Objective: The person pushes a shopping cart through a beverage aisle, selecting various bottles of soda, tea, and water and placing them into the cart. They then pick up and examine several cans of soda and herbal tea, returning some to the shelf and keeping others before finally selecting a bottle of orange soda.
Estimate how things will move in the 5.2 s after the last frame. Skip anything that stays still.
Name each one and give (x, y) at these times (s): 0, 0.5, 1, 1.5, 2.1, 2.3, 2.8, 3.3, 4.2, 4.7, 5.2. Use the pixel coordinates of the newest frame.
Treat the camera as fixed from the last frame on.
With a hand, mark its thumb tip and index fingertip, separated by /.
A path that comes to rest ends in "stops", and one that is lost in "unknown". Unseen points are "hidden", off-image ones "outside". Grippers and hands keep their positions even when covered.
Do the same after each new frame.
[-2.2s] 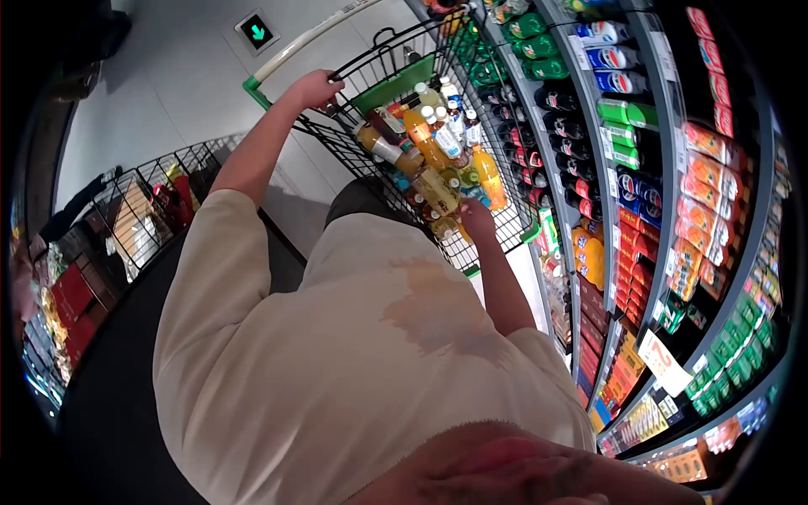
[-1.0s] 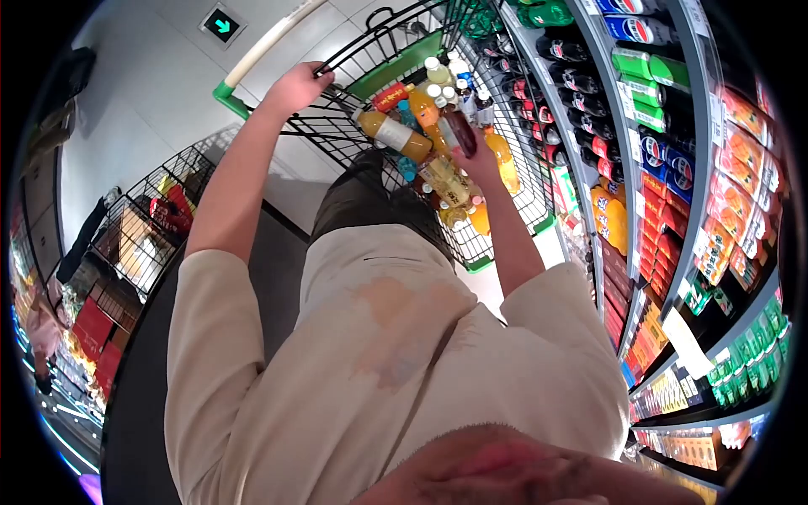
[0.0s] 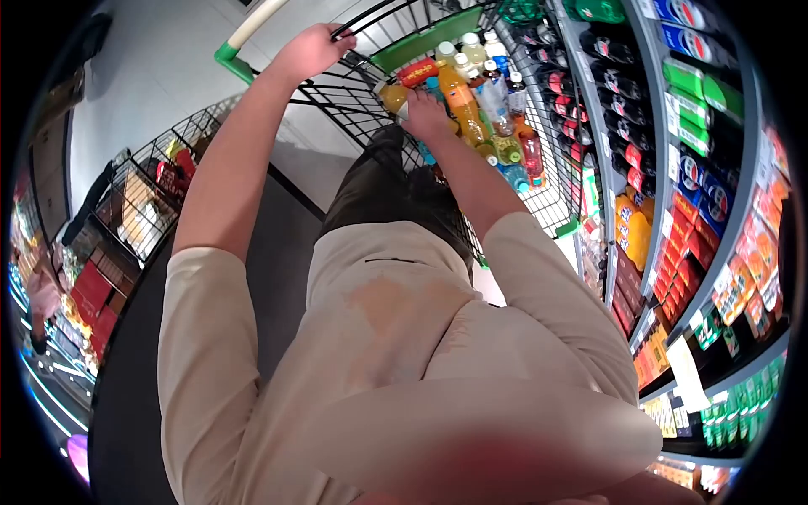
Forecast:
shopping cart with green trim: (436, 101) (428, 102) (441, 117) (444, 120) (433, 115) (433, 115) (435, 117) (437, 118) (447, 121) (449, 122) (475, 130)
large juice bottle with white label: (404, 105) (430, 107) (543, 183) (539, 174) (537, 182) stops
green 7UP can: hidden (391, 102) (391, 102) (391, 102) hidden hidden hidden (415, 105) (406, 110) (406, 127) (471, 163)
green 7UP can: hidden (410, 126) (410, 126) (410, 126) (410, 126) (410, 126) (410, 126) hidden hidden hidden (462, 182)
left hand: (353, 40)/(347, 43) (349, 47)/(342, 50) (354, 45)/(349, 48) (355, 46)/(346, 41) (403, 109)/(398, 98) (398, 106)/(396, 97) (421, 124)/(409, 94) (432, 140)/(418, 117) (426, 140)/(412, 109) (418, 151)/(403, 125) (482, 193)/(463, 164)
right hand: (407, 120)/(410, 90) (424, 125)/(441, 89) (533, 191)/(556, 173) (536, 186)/(555, 175) (481, 211)/(486, 197) (479, 212)/(485, 200) (462, 231)/(466, 223) (463, 231)/(467, 224) (466, 234)/(469, 226) (466, 236)/(469, 232) (513, 212)/(499, 200)

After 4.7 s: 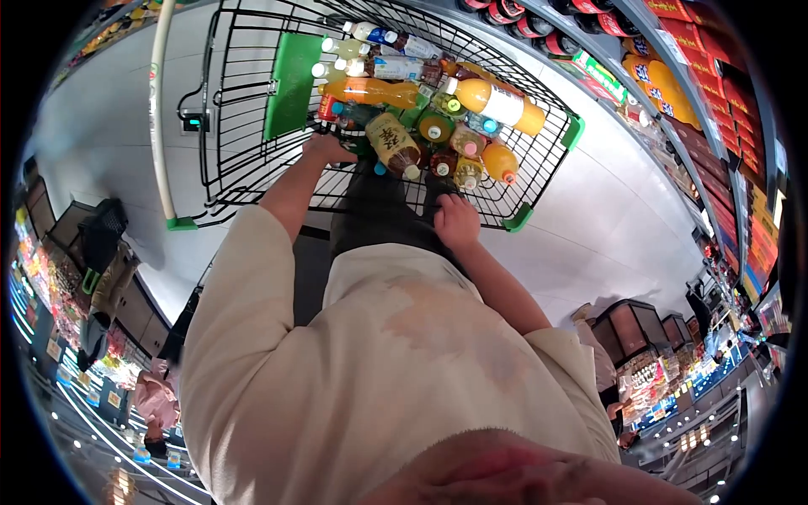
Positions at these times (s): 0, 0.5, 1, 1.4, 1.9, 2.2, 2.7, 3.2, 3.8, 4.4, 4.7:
green 7UP can: (338, 149) (358, 151) (480, 227) (533, 291) (566, 366) (515, 369) (497, 331) (590, 345) (638, 322) (713, 270) (745, 247)
green 7UP can: hidden (359, 174) (493, 252) (600, 272) (625, 353) (594, 376) (560, 372) (617, 358) (650, 343) (750, 313) hidden
left hand: (354, 162)/(334, 149) (364, 175)/(353, 156) (474, 252)/(481, 226) (520, 325)/(527, 298) (561, 400)/(596, 347) (499, 385)/(558, 360) (505, 317)/(541, 319) (606, 339)/(610, 343) (649, 331)/(645, 314) (716, 286)/(724, 258) (737, 272)/(755, 237)
right hand: (441, 212)/(444, 206) (434, 162)/(422, 159) (512, 229)/(496, 213) (613, 286)/(592, 267) (650, 345)/(622, 353) (624, 378)/(587, 368) (589, 381)/(566, 356) (631, 365)/(622, 344) (657, 350)/(654, 332) (747, 322)/(766, 293) unknown

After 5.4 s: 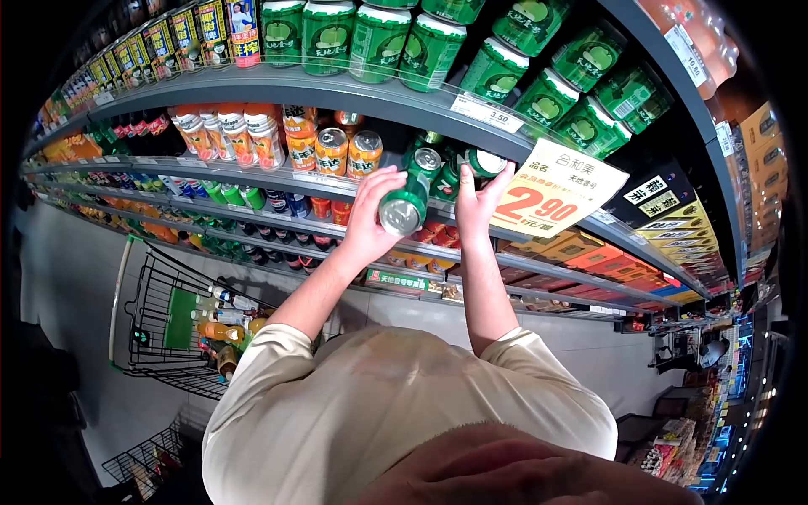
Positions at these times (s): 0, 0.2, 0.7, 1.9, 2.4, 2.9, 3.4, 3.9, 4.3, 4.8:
green 7UP can: (405, 206) (418, 167) (417, 151) (434, 155) stops
green 7UP can: (484, 164) (479, 161) (476, 160) (471, 163) (469, 161) stops
left hand: (415, 219)/(405, 181) (434, 186)/(408, 141) (436, 158)/(408, 131) (440, 172)/(420, 136) (432, 174)/(415, 140) (430, 173)/(418, 149) (435, 172)/(415, 154) (436, 170)/(415, 154) (434, 171)/(413, 155) (433, 173)/(416, 148)
right hand: (463, 167)/(503, 154) (460, 165)/(493, 147) (464, 159)/(484, 146) (460, 158)/(471, 152) (455, 167)/(459, 163) (452, 166)/(464, 162) (452, 165)/(467, 159) (451, 165)/(461, 161) (452, 166)/(462, 161) (447, 173)/(461, 162)

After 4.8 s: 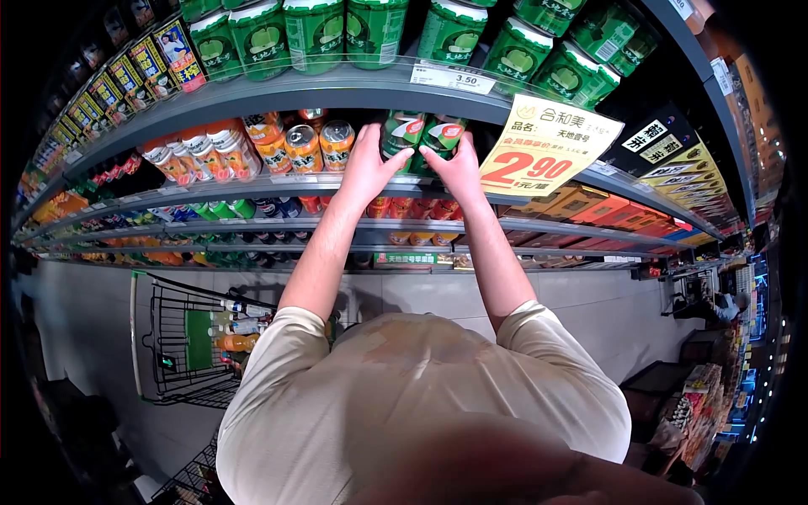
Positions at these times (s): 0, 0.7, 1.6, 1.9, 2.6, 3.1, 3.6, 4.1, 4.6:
shopping cart with green trim: (208, 341) (208, 341) (208, 341) (208, 341) (236, 402) (221, 370) (224, 353) (151, 384) (179, 349)
left hand: (409, 151)/(387, 128) (377, 276)/(375, 258) (382, 426)/(377, 426) (388, 448)/(385, 449) (366, 494)/(365, 494) (328, 492)/(326, 490) (218, 464)/(217, 461) (152, 400)/(146, 391) (161, 383)/(158, 381)
right hand: (425, 148)/(439, 134) (409, 290)/(402, 277) (445, 288)/(444, 292) (386, 334)/(383, 333) (335, 379)/(340, 380) (340, 380)/(346, 372) (339, 375)/(351, 365) (237, 376)/(235, 369) (223, 378)/(226, 361)

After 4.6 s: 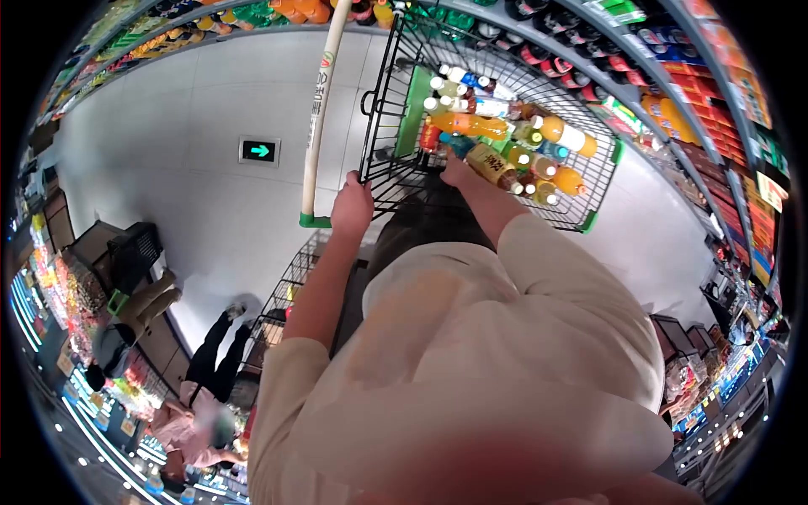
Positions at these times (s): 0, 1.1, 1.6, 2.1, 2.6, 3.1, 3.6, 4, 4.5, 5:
orange Mirinda can: hidden (438, 164) (384, 205) (404, 203) stops
red herbal tea can: (431, 136) (431, 136) (431, 136) (431, 136) (426, 139) (488, 141) (464, 143) stops
large tea bottle with yellow label: (492, 167) (492, 167) (492, 167) (492, 167) (492, 167) (492, 167) (460, 155) (467, 162) stops
left hand: (368, 184)/(355, 179) (414, 206)/(396, 169) (396, 217)/(381, 186) (401, 218)/(396, 184) stops
right hand: (445, 174)/(449, 151) (438, 181)/(450, 158) (425, 162)/(422, 166) (417, 148)/(436, 150) (427, 134)/(426, 145) (484, 143)/(495, 144) (452, 162)/(447, 153) (422, 143)/(425, 140) (433, 152)/(434, 143) (426, 141)/(439, 146)

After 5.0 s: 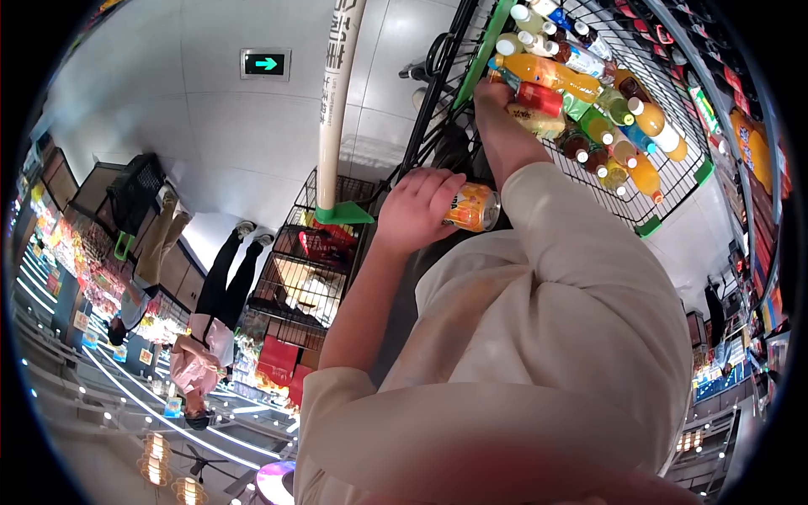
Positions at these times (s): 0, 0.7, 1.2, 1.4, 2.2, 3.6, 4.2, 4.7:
orange Mirinda can: (472, 207) (471, 207) (471, 203) (469, 197) (463, 196) (689, 362) (745, 330) hidden
orange Mirinda can: hidden (497, 76) (495, 86) (505, 108) (564, 442) (682, 404) (742, 365) hidden
left hand: (452, 219)/(463, 176) (451, 219)/(461, 175) (456, 217)/(462, 176) (458, 215)/(460, 173) (446, 215)/(454, 178) (691, 370)/(696, 352) (746, 334)/(752, 322) unknown
right hand: (487, 78)/(502, 87) (487, 69)/(499, 76) (485, 87)/(492, 95) (503, 109)/(508, 112) (581, 411)/(575, 372) (689, 384)/(690, 377) (744, 350)/(748, 330) unknown

